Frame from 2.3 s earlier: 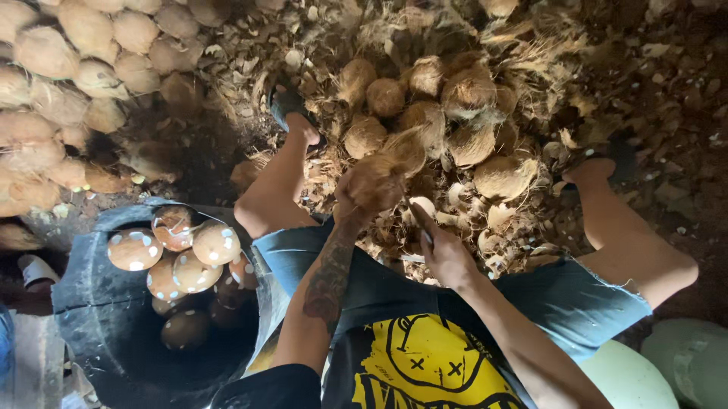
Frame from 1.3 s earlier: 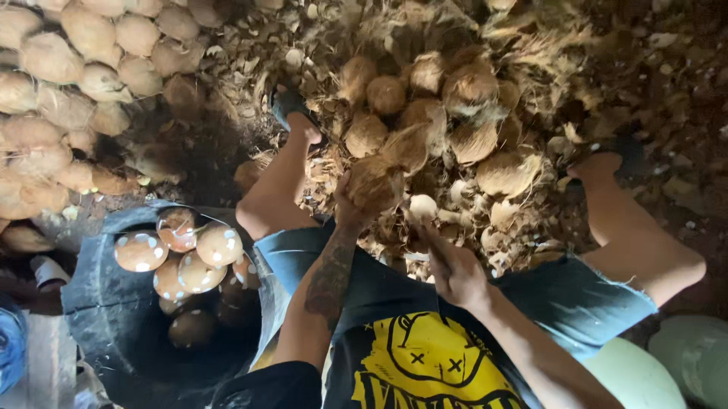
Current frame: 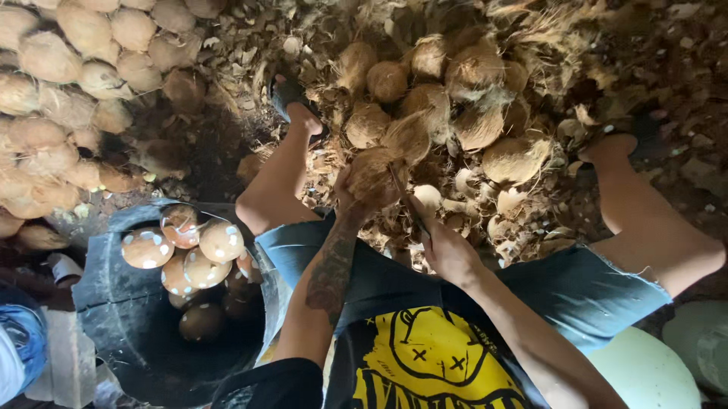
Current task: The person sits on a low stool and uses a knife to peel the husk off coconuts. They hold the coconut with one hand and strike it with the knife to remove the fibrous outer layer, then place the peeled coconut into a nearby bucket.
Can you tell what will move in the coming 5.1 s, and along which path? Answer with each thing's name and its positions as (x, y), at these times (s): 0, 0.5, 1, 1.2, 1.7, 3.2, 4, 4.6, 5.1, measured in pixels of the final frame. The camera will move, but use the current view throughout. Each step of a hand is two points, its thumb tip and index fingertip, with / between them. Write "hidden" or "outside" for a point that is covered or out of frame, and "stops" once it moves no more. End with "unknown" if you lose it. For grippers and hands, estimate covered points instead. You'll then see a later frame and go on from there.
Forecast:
long dark knife: (407, 200) (430, 210) (401, 223) (426, 210) (407, 204) (396, 217) (411, 198) (394, 201) (392, 214)
left hand: (348, 169)/(374, 162) (358, 165)/(372, 169) (359, 169)/(368, 181) (359, 165)/(367, 179) (366, 163)/(368, 183) (344, 158)/(355, 177) (354, 163)/(368, 164) (359, 164)/(364, 180) (356, 156)/(367, 176)
right hand: (422, 240)/(419, 217) (436, 245)/(425, 207) (422, 259)/(413, 233) (433, 238)/(422, 205) (431, 253)/(425, 221) (414, 262)/(410, 231) (432, 248)/(425, 213) (425, 248)/(413, 225) (422, 250)/(415, 231)

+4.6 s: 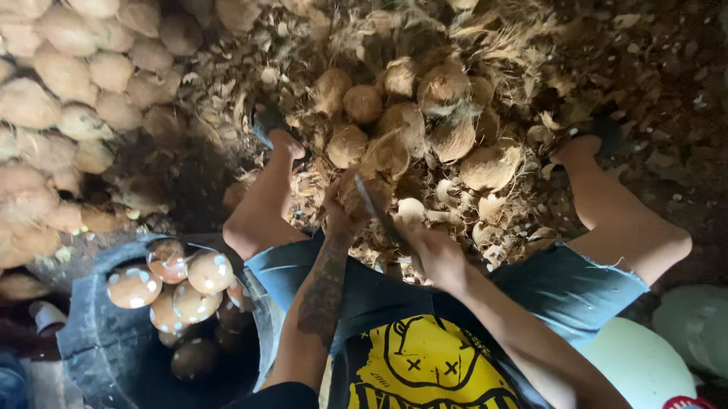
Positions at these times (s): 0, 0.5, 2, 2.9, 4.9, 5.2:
brown fibrous coconut: (365, 197) (371, 188) (355, 175) (350, 181) (358, 180) (356, 188)
long dark knife: (379, 214) (378, 226) (406, 206) (411, 203) (406, 185) (430, 208)
left hand: (342, 181)/(349, 195) (339, 173)/(351, 192) (323, 175)/(347, 167) (317, 167)/(345, 172) (327, 167)/(351, 159) (333, 169)/(352, 158)
right hand: (413, 257)/(400, 236) (410, 259)/(402, 241) (419, 244)/(415, 218) (422, 236)/(418, 213) (425, 226)/(422, 204) (434, 237)/(424, 205)

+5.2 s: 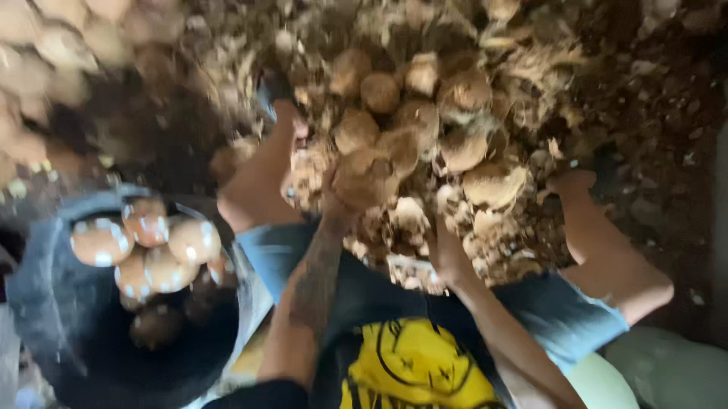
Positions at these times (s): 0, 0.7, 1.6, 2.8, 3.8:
long dark knife: (431, 212) (409, 211) (413, 200) (406, 196) (433, 189)
left hand: (346, 154)/(368, 147) (338, 157)/(363, 165) (349, 153)/(373, 159) (339, 157)/(370, 160) (346, 157)/(365, 169)
right hand: (429, 243)/(425, 209) (421, 247)/(419, 217) (417, 235)/(415, 208) (419, 243)/(420, 219) (432, 253)/(432, 220)

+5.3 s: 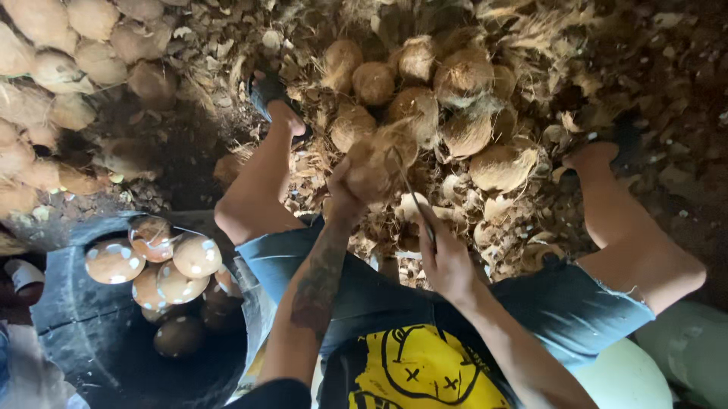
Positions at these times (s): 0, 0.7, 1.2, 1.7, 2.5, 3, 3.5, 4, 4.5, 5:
brown fibrous coconut: (373, 169) (372, 151) (378, 145) (378, 153) (380, 150) (382, 154) (383, 154) (385, 156) (386, 153) (380, 158)
long dark knife: (414, 198) (416, 180) (415, 176) (412, 175) (407, 166) (413, 176) (431, 156) (434, 187) (426, 178) (440, 168)
left hand: (346, 154)/(366, 153) (355, 135)/(354, 131) (362, 131)/(361, 130) (364, 133)/(361, 130) (371, 135)/(369, 132) (366, 132)/(368, 129) (369, 139)/(368, 135) (374, 139)/(371, 135) (369, 139)/(370, 134) (374, 142)/(370, 143)
right hand: (426, 239)/(424, 213) (418, 213)/(418, 190) (426, 217)/(422, 192) (421, 222)/(423, 193) (415, 203)/(409, 172) (424, 209)/(424, 186) (431, 189)/(428, 171) (439, 210)/(432, 179) (428, 210)/(422, 181) (449, 210)/(445, 191)

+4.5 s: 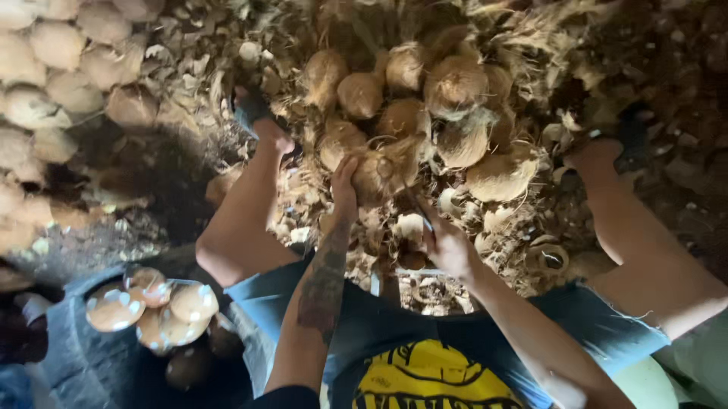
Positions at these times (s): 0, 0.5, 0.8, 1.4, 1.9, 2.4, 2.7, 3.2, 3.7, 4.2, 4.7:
long dark knife: (419, 209) (433, 201) (421, 204) (422, 205) (412, 217) (415, 200) (428, 197) (436, 216) (437, 209) (412, 207) (407, 230)
left hand: (358, 165)/(359, 157) (363, 168)/(360, 165) (360, 161)/(362, 160) (369, 160)/(364, 156) (361, 155)/(364, 156) (380, 166)/(367, 150) (381, 166)/(383, 158) (364, 160)/(372, 164) (370, 162)/(372, 171) (367, 157)/(368, 157) (367, 159)/(365, 157)
right hand: (423, 242)/(415, 213) (444, 245)/(440, 226) (440, 248)/(435, 227) (425, 218)/(422, 208) (421, 231)/(418, 203) (419, 223)/(410, 205) (432, 232)/(425, 226) (439, 242)/(432, 214) (432, 236)/(428, 212) (426, 243)/(420, 232) (419, 238)/(416, 214)

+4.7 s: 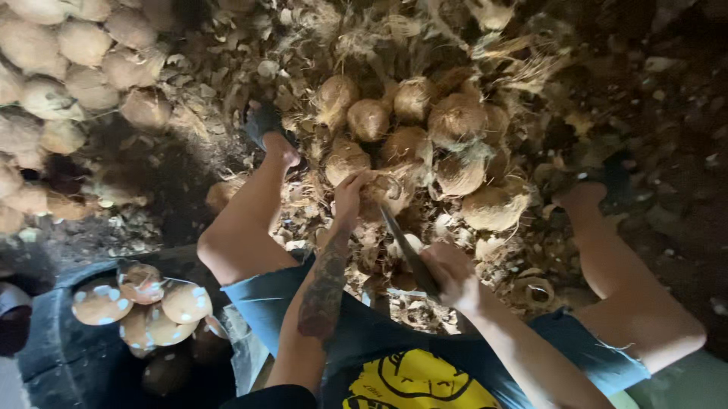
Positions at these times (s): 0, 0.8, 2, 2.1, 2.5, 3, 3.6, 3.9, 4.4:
long dark knife: (405, 244) (430, 228) (416, 219) (411, 215) (409, 221) (419, 229) (412, 215) (428, 230) (418, 224)
right hand: (416, 253)/(415, 229) (407, 241)/(412, 211) (419, 251)/(418, 220) (418, 251)/(418, 223) (415, 261)/(413, 239) (424, 255)/(415, 243) (416, 260)/(414, 234) (417, 233)/(412, 231) (418, 242)/(413, 223)

